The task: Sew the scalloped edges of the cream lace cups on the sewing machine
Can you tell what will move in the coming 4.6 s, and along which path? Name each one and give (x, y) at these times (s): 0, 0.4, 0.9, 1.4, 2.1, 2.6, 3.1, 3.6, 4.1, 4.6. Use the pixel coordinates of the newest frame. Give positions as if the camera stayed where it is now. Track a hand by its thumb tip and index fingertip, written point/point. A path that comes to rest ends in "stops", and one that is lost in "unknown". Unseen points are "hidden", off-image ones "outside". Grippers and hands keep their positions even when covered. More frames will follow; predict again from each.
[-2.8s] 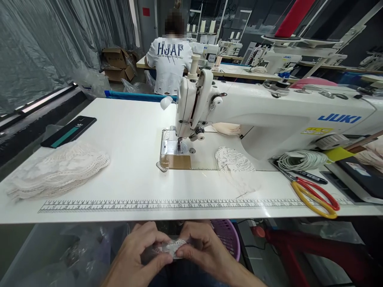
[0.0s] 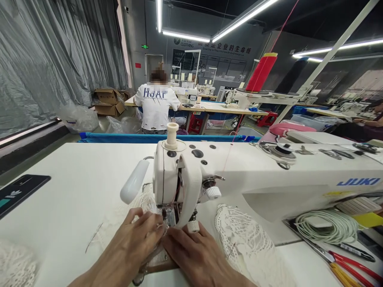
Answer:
cream lace cup: (135, 219) (136, 217) (138, 215) (146, 217) (169, 270) (167, 232) (167, 231) (167, 232) (169, 230) (166, 221)
left hand: (154, 231)/(165, 235) (159, 235)/(164, 233) (158, 231)/(165, 233) (147, 222)/(153, 226) (152, 255)/(171, 249) (156, 236)/(163, 228) (157, 243)/(169, 234) (159, 241)/(168, 238) (163, 248)/(171, 241) (157, 229)/(172, 223)
right hand: (175, 245)/(165, 240) (175, 248)/(166, 242) (166, 255)/(165, 235) (179, 234)/(179, 224) (170, 268)/(181, 256) (165, 272)/(170, 221) (172, 267)/(174, 252) (171, 263)/(174, 260) (169, 277)/(177, 264) (163, 275)/(176, 238)

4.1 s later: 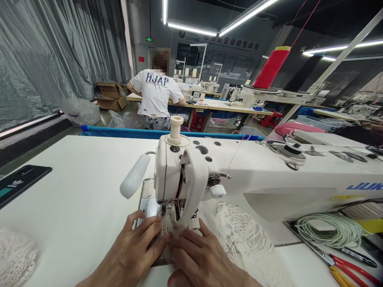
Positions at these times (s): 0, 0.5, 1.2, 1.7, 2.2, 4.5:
cream lace cup: (168, 226) (166, 216) (165, 213) (163, 224) hidden hidden
stack of cream lace cups: (247, 241) (247, 241) (247, 241) (247, 241) (247, 241) outside
left hand: (161, 243)/(170, 236) (156, 224)/(171, 219) (150, 223)/(165, 219) (142, 231)/(162, 219) unknown
right hand: (167, 272)/(176, 260) (161, 269)/(175, 234) (162, 281)/(167, 234) (180, 237)/(174, 246) unknown

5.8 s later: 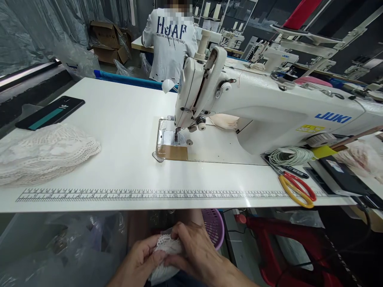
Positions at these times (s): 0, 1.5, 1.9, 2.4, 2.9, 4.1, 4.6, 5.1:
stack of cream lace cups: (166, 255) (166, 268) (167, 259) (167, 268) (168, 264) (165, 259) (171, 260) (167, 262)
left hand: (168, 248)/(178, 239) (157, 266)/(161, 267) (148, 270)/(149, 275) (162, 274)/(160, 277) (160, 264)/(150, 273) (163, 252)/(156, 265) (162, 269)/(156, 268) (156, 268)/(153, 268)
right hand: (165, 263)/(173, 240) outside/(163, 237) outside/(173, 270) (177, 282)/(173, 268) (176, 280)/(177, 269) (171, 269)/(172, 261) (178, 275)/(175, 263) (175, 275)/(175, 266)

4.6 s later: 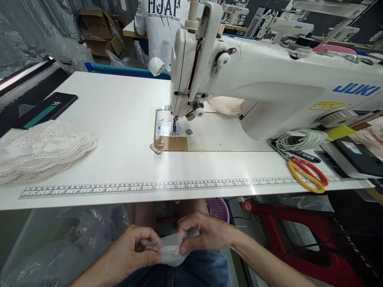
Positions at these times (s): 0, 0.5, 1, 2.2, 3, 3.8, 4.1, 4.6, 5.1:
stack of cream lace cups: (170, 250) (166, 253) (163, 254) (167, 251) (165, 251) (167, 251) (166, 251) (171, 255) (166, 253)
left hand: (165, 257)/(160, 255) (160, 256)/(157, 256) (161, 260)/(159, 252) (163, 257)/(157, 269) (160, 257)/(167, 258) (162, 252)/(166, 256) (158, 245)/(159, 255) (168, 262)/(165, 264) (159, 256)/(157, 262)
right hand: (180, 263)/(178, 251) (178, 263)/(178, 254) (174, 262)/(176, 254) (175, 257)/(177, 253) (171, 266)/(177, 252) (178, 271)/(176, 256) (183, 267)/(178, 255) (186, 269)/(183, 255) (187, 269)/(182, 254)

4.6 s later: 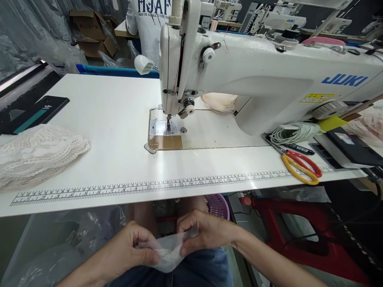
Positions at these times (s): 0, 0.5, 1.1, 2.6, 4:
left hand: (164, 261)/(162, 262) (155, 254)/(154, 261) (169, 260)/(164, 268) (153, 262)/(144, 275) (171, 263)/(163, 267)
right hand: (182, 266)/(179, 252) (183, 266)/(179, 251) (182, 270)/(178, 254) (186, 241)/(178, 241) (182, 266)/(180, 257)

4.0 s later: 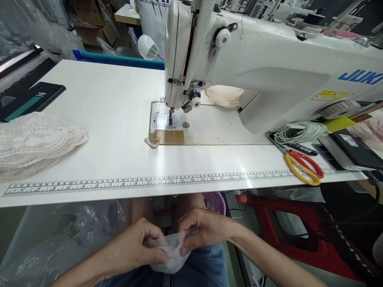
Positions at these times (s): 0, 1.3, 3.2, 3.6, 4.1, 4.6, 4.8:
cream lace cup: hidden hidden (198, 251) (191, 223) (194, 232) (200, 218) (203, 221)
stack of cream lace cups: (169, 252) (164, 252) (83, 140) stops
left hand: (170, 259)/(161, 262) (164, 264)/(163, 262) unknown
right hand: (181, 262)/(179, 252) (195, 266)/(185, 253) (220, 245)/(219, 247) (213, 222)/(209, 215) (208, 226)/(207, 232) (242, 218)/(235, 224) (229, 225)/(224, 226)

